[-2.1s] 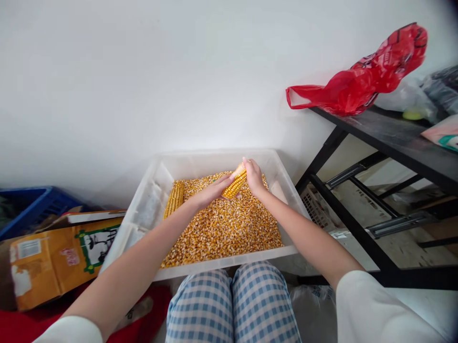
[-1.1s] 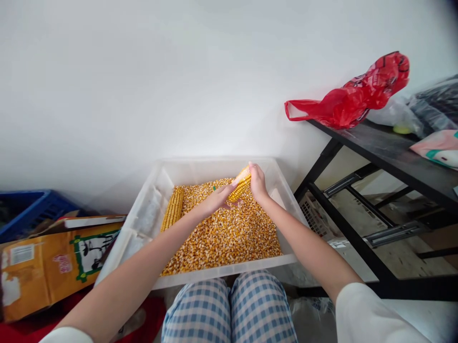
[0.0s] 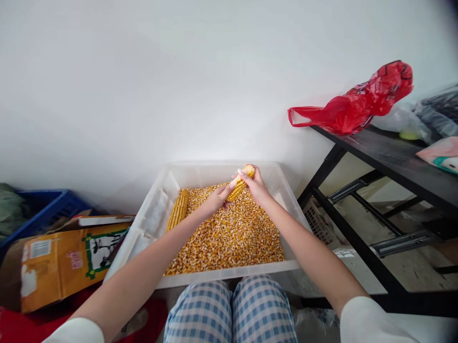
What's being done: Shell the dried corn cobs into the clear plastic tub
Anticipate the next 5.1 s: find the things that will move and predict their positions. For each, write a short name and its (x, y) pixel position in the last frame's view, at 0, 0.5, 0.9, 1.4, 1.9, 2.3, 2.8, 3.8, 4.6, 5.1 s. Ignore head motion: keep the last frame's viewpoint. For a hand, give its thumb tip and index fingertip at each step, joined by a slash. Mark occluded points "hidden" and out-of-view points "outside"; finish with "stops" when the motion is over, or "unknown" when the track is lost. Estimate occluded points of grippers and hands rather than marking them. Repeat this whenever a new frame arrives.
partly shelled yellow corn cob: (240, 184) (242, 187) (234, 191) (234, 187) (236, 188) (234, 193) (236, 197) (220, 193) (224, 199) (225, 202)
left hand: (235, 185)/(236, 194) (237, 190)/(235, 197) (237, 189)/(239, 193) (241, 194)/(241, 189) (243, 196)/(240, 190) (238, 190)/(241, 191) (236, 188)/(241, 192) (219, 176)/(222, 180) (221, 179)/(223, 185) unknown
right hand: (241, 174)/(247, 167) (242, 172)/(247, 170) (238, 178)/(238, 172) (238, 178)/(236, 172) (237, 179)/(238, 174) (238, 180)/(236, 174) (239, 174)/(237, 177) (219, 195)/(220, 187) (225, 188)/(222, 193) (224, 189)/(220, 194)

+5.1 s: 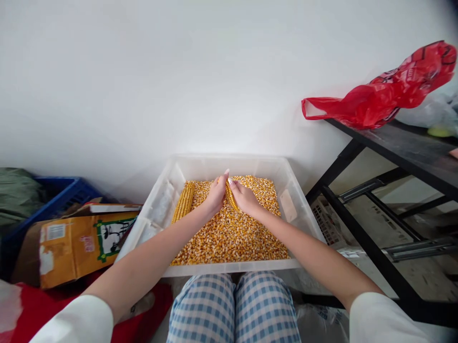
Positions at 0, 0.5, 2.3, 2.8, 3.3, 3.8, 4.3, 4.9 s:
partly shelled yellow corn cob: (231, 195) (233, 199) (230, 199) (228, 197) (237, 181) (239, 183) stops
right hand: (230, 182)/(226, 187) (230, 181)/(229, 190) (233, 179)/(224, 184) (234, 177)/(226, 182) (243, 170)/(244, 172) (250, 170)/(247, 176) (253, 165)/(245, 167) (255, 163)/(249, 171)

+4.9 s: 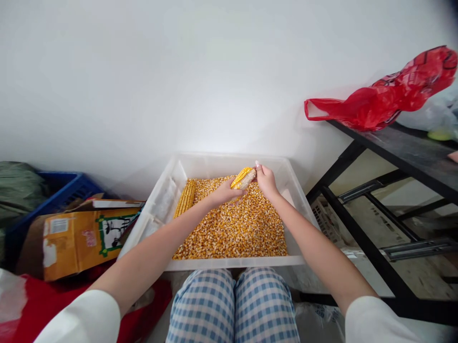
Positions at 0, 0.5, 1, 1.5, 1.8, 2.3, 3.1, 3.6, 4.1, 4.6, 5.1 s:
right hand: (257, 162)/(251, 170) (249, 167)/(244, 172) (249, 167)/(243, 171) (255, 165)/(249, 164) (246, 170)/(243, 172) (246, 170)/(244, 175) (246, 169)/(242, 171) (246, 169)/(243, 168) (245, 172)/(242, 169) (243, 172)/(242, 172) (245, 173)/(241, 167)

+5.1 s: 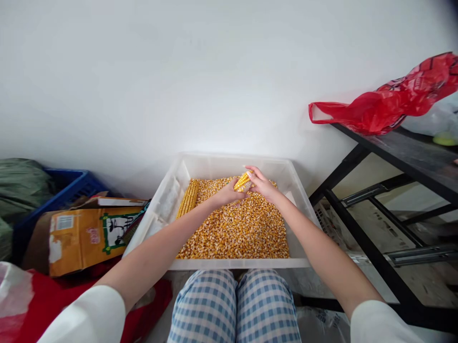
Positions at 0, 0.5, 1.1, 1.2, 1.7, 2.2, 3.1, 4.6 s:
left hand: (249, 196)/(246, 184) (250, 191)/(251, 189) (249, 192)/(251, 186) (250, 195)/(250, 185) (244, 178)/(250, 187) (248, 184)/(250, 182) (251, 197)/(248, 193) (252, 196)/(252, 183)
right hand: (249, 174)/(245, 168) (248, 174)/(246, 166) (246, 178)/(244, 166) (245, 177)/(244, 168) (246, 180)/(246, 166) (245, 177)/(246, 172) (245, 179)/(241, 175) (250, 174)/(254, 169)

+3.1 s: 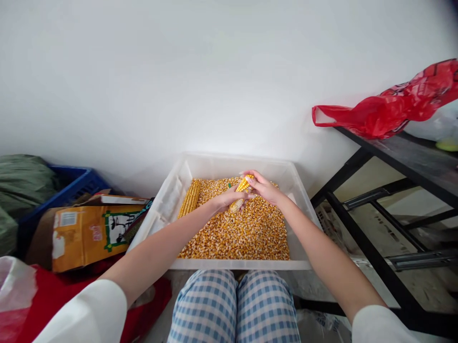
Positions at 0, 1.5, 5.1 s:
partly shelled yellow corn cob: (242, 191) (246, 184) (241, 172)
left hand: (253, 198)/(250, 194) (254, 196)/(254, 184) (242, 173)/(243, 177)
right hand: (248, 180)/(243, 176) (253, 175)/(257, 170) (336, 162)/(317, 161)

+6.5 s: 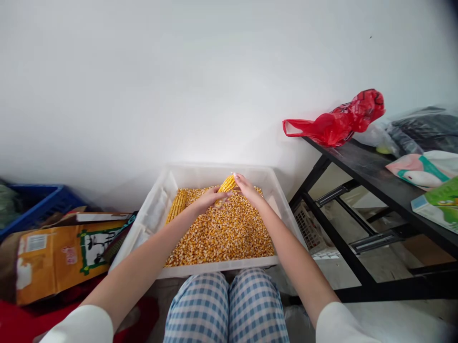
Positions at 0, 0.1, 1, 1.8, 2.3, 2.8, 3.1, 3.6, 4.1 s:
left hand: (231, 195)/(231, 193) (229, 194)/(227, 191) (221, 199)/(216, 195) (224, 198)/(227, 196) (224, 201)/(224, 200) (225, 197)/(229, 194) (230, 198)/(233, 193) (234, 199)/(233, 195) (234, 195)/(233, 196)
right hand: (235, 176)/(232, 175) (242, 175)/(237, 176) (244, 201)/(248, 194) (232, 180)/(232, 192) (233, 184)/(234, 196) (234, 179)/(231, 188) (234, 180)/(233, 189) (230, 184)/(228, 188) (234, 182)/(229, 185)

